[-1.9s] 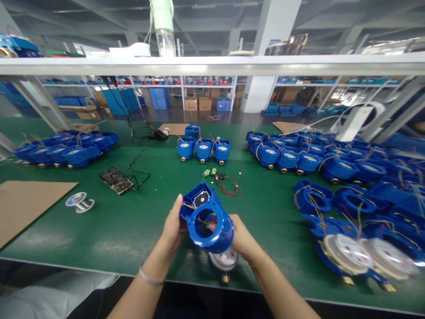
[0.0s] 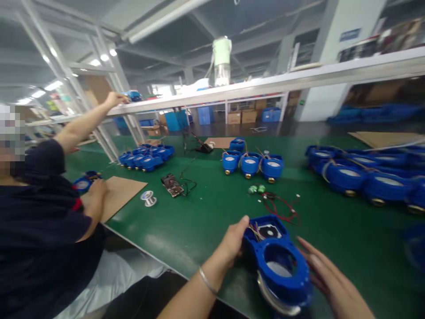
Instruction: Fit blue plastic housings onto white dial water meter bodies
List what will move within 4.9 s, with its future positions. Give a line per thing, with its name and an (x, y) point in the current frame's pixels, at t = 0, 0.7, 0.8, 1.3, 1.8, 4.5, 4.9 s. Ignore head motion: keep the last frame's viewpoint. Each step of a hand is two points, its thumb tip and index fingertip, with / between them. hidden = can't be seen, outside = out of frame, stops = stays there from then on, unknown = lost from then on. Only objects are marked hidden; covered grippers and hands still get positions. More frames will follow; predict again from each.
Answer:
blue plastic meter housing: (277, 260) (282, 270) (282, 270) (283, 272) (280, 271) (275, 273) (275, 273)
white dial water meter body: (280, 279) (294, 284) (293, 284) (292, 284) (285, 281) (279, 286) (279, 286)
white dial water meter body: outside outside outside outside outside (162, 245) (144, 227)
white dial water meter body: outside outside outside outside outside (219, 243) (174, 225)
left hand: (247, 214)/(250, 237) (258, 225)/(257, 223) (258, 229)/(258, 221) (264, 236)/(268, 244) (259, 232)/(262, 232) (191, 257)/(172, 216) (159, 233)/(150, 217)

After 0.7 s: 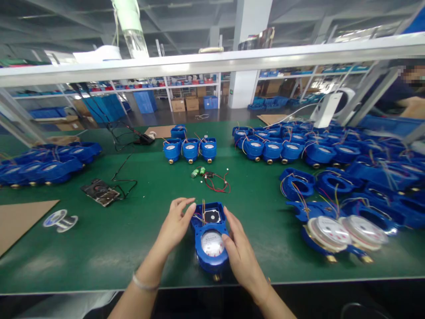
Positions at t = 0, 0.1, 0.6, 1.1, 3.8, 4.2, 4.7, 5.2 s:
white dial water meter body: (328, 234) (328, 234) (328, 234) (328, 234) (8, 305) (38, 268) (49, 256) (54, 254)
white dial water meter body: (365, 233) (365, 233) (365, 233) (365, 233) (141, 240) (101, 241) (102, 242) (108, 239)
left hand: (194, 203)/(196, 202) (194, 207)/(196, 200) (199, 211)/(204, 217) (196, 210)/(202, 208) (102, 277)/(64, 240) (79, 260)/(59, 246) (78, 255)/(60, 241) unknown
right hand: (224, 233)/(225, 209) (223, 233)/(224, 210) (224, 235)/(221, 214) (227, 211)/(226, 206) (98, 265)/(114, 235) (91, 250)/(92, 238) (83, 270)/(96, 232) (226, 252)/(237, 228)

